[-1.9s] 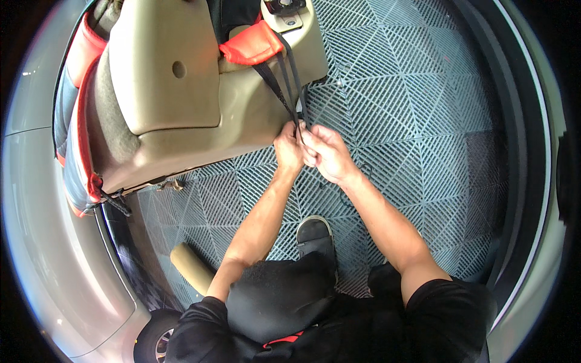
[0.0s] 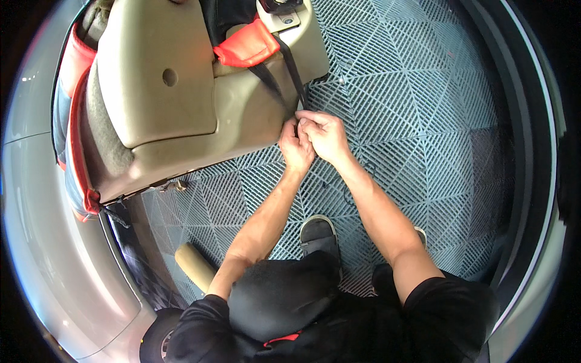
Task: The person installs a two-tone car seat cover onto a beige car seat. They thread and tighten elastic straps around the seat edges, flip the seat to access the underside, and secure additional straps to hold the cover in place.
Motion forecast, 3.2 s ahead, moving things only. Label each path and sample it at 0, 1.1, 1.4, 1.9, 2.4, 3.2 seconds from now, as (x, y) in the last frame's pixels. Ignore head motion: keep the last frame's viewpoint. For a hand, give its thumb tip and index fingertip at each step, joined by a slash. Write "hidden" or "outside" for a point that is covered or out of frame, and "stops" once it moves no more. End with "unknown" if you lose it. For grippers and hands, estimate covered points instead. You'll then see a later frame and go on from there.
right hand: (304, 124)/(298, 113) (312, 122)/(308, 125) (307, 123)/(304, 126) (306, 122)/(302, 123) (311, 125)/(308, 118) (312, 123)/(307, 118)

